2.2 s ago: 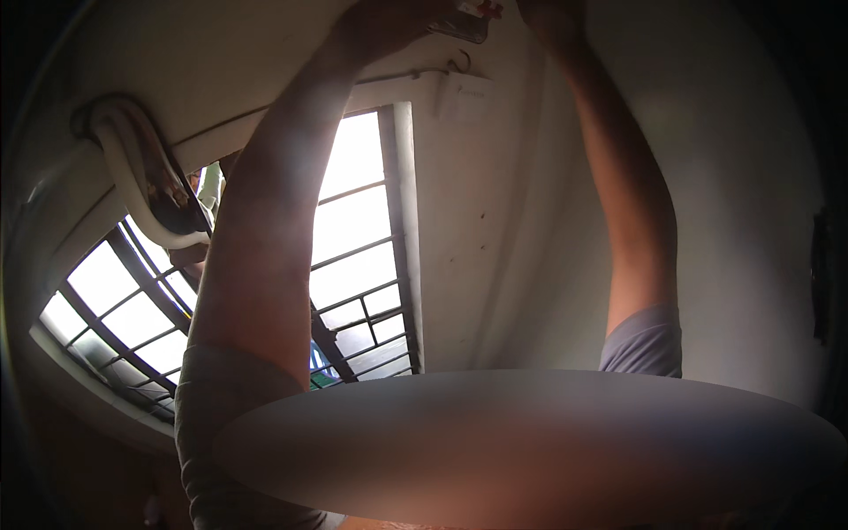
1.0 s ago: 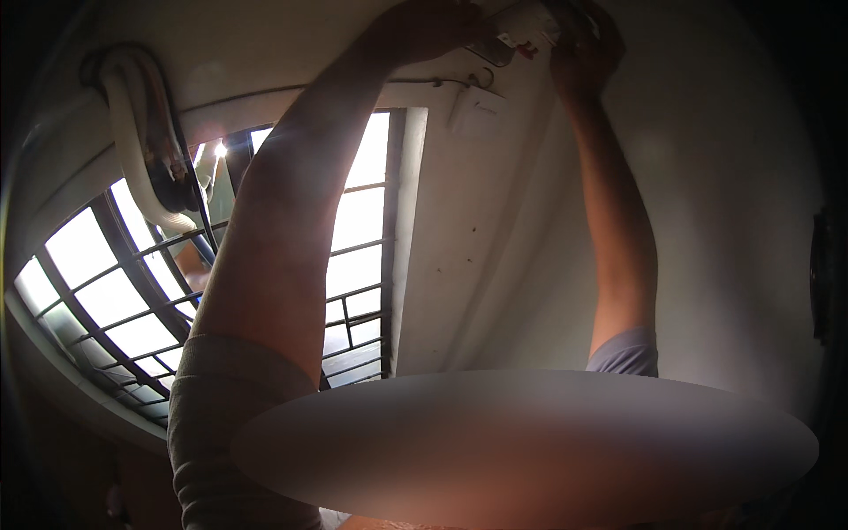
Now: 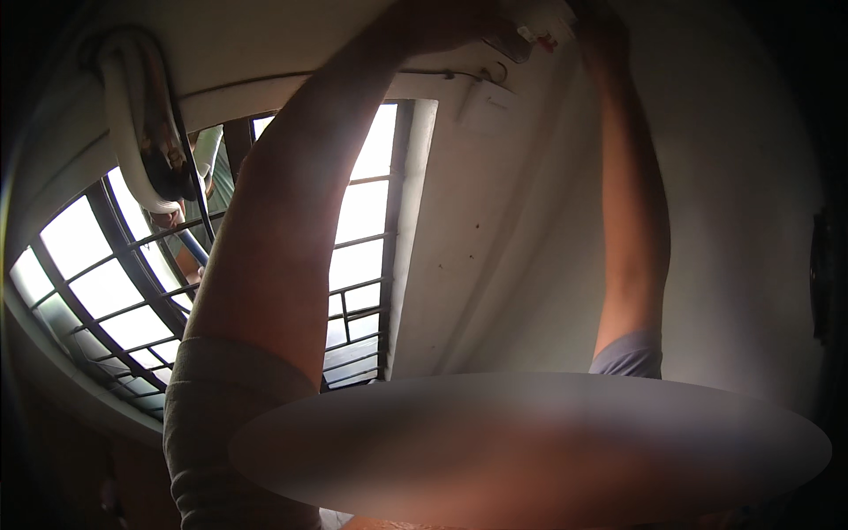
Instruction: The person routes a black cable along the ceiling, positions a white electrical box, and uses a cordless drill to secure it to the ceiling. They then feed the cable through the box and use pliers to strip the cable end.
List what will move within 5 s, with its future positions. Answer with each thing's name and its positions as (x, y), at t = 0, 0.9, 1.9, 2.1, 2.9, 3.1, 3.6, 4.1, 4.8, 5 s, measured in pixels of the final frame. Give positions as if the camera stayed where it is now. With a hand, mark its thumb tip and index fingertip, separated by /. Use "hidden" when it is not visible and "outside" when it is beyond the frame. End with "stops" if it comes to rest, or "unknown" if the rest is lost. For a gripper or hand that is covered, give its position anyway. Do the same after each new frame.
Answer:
white electrical box with red switch: (534, 29) (545, 13) hidden hidden hidden hidden hidden hidden outside outside
cordless drill: hidden hidden hidden hidden hidden hidden hidden hidden (685, 250) (706, 113)
left hand: (479, 26)/(490, 20) (491, 23)/(515, 1) (483, 15)/(491, 1) (480, 10)/outside (455, 10)/outside (451, 11)/(453, 0) (448, 10)/outside (457, 10)/(452, 2) (461, 21)/(450, 13) (468, 24)/(455, 13)
right hand: outside outside outside outside outside (410, 333)/(419, 308) (386, 510)/(371, 502) (402, 500)/(386, 488) (656, 259)/(647, 246) (677, 120)/(663, 129)

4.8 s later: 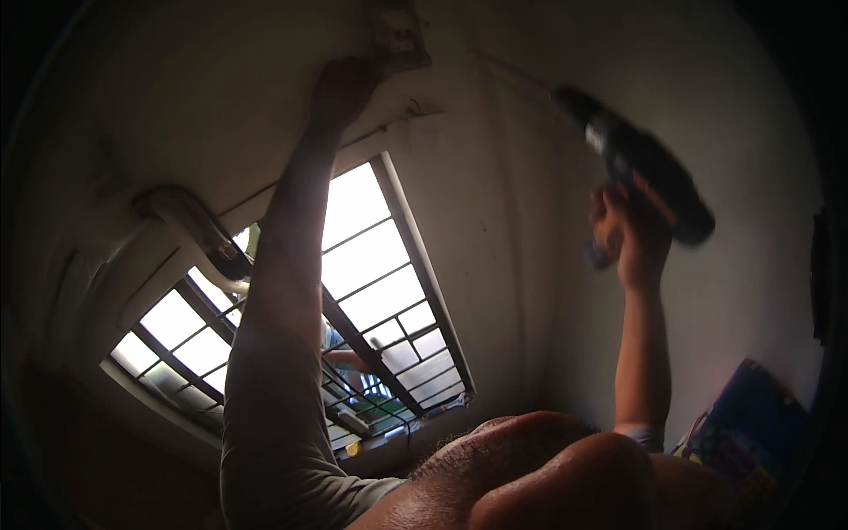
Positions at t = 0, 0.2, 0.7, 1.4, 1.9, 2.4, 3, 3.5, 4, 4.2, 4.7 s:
cordless drill: (643, 170) (569, 22) (518, 10) (521, 13) (515, 13) (516, 15) (518, 14) outside outside (541, 36) hidden
left hand: (378, 77)/(369, 74) (384, 76)/(372, 72) (388, 75)/(385, 65) (388, 77)/(386, 63) (388, 76)/(382, 63) (384, 74)/(383, 63) (387, 77)/(382, 67) (386, 78)/(381, 67) (385, 77)/(385, 61) (387, 76)/(388, 64) (398, 77)/(394, 56)
right hand: (608, 195)/(603, 186) (544, 53)/(543, 69) (497, 40)/(494, 47) (494, 40)/(493, 48) (487, 46)/(493, 57) (490, 50)/(488, 51) (498, 52)/(487, 54) (489, 15)/outside outside outside outside

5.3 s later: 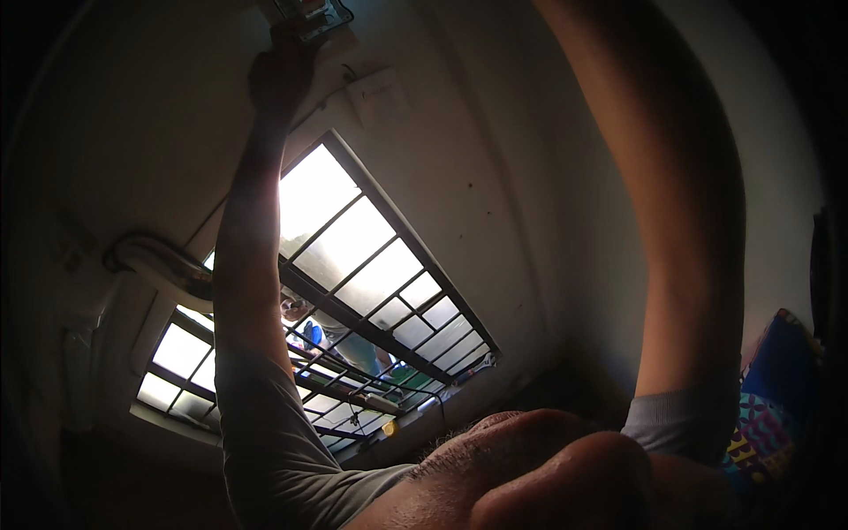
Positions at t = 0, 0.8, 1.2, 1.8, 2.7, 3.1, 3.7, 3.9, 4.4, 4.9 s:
cordless drill: hidden hidden hidden hidden hidden (673, 66) (589, 397) (583, 404) (590, 407) (596, 393)
left hand: (328, 43)/(296, 33) (327, 42)/(302, 27) (325, 45)/(304, 31) (324, 43)/(309, 26) (326, 34)/(324, 17) (332, 55)/(325, 40) (420, 320)/(422, 298) (413, 318)/(415, 299) (418, 322)/(420, 309) (411, 342)/(414, 336)
right hand: outside outside outside outside outside (577, 98)/(572, 87) (559, 420)/(557, 427) (550, 428)/(549, 435) (555, 432)/(554, 420) (566, 427)/(562, 417)

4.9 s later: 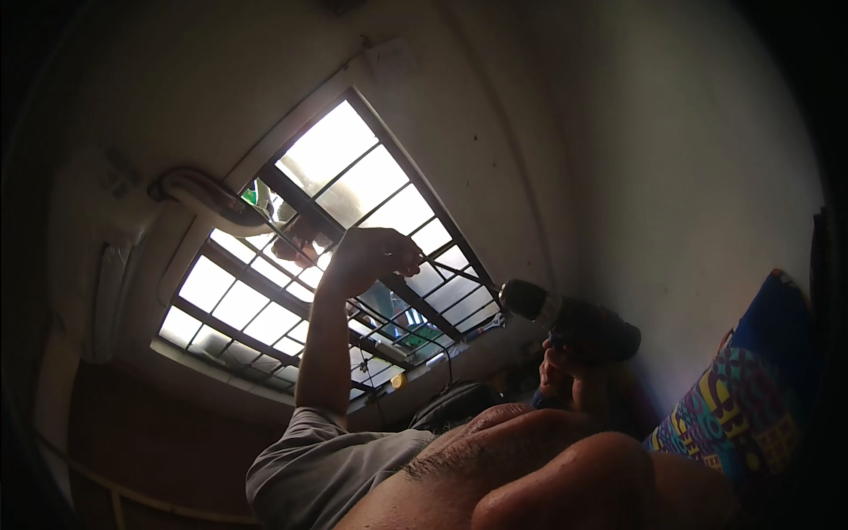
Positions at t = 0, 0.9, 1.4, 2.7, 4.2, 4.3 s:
cordless drill: (580, 323) outside outside outside outside outside
left hand: (410, 254)/(413, 251) (349, 19)/outside (350, 18)/outside (343, 16)/(330, 1) stops
right hand: (549, 354)/(547, 346) (464, 45)/(458, 41) (441, 30)/(438, 29) outside outside outside

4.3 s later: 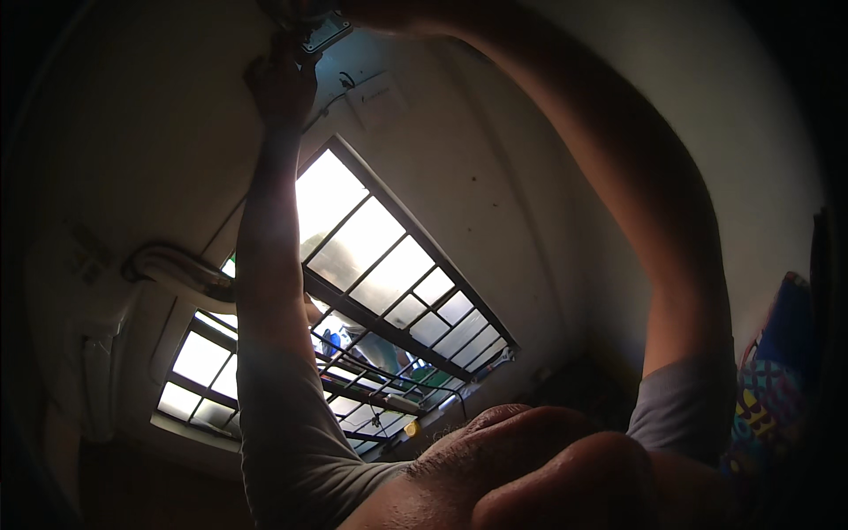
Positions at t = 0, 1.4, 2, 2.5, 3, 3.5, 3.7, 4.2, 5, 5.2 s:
cordless drill: (325, 5) (606, 400) (694, 376) (723, 335) (645, 335) (624, 384) (617, 399) (601, 425) (517, 485) (515, 484)
left hand: (318, 53)/(302, 37) outside outside (344, 10)/outside (320, 67)/(303, 32) (462, 492)/(459, 479) (467, 517)/(463, 508) outside outside outside
right hand: (366, 4)/outside (589, 409)/(597, 392) (662, 389)/(664, 395) (699, 342)/(708, 338) (650, 384)/(652, 389) (621, 433)/(624, 426) (614, 437)/(616, 428) (610, 433)/(618, 423) (536, 469)/(527, 472) (536, 469)/(527, 471)

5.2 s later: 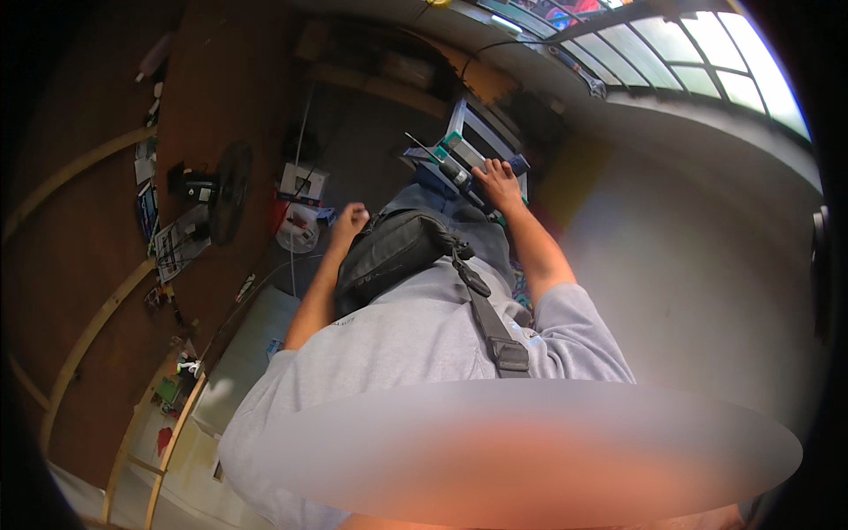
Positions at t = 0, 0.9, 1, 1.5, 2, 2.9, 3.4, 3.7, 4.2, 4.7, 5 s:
cordless drill: (466, 179) (514, 193) (514, 193) (514, 193) (514, 193) (514, 193) hidden hidden hidden hidden hidden
black cable: (501, 44) outside outside (716, 120) (812, 263) hidden hidden hidden hidden (792, 371) hidden
left hand: (365, 214)/(363, 207) (368, 152)/(361, 151) (374, 135)/(367, 132) (435, 83)/(434, 81) unknown

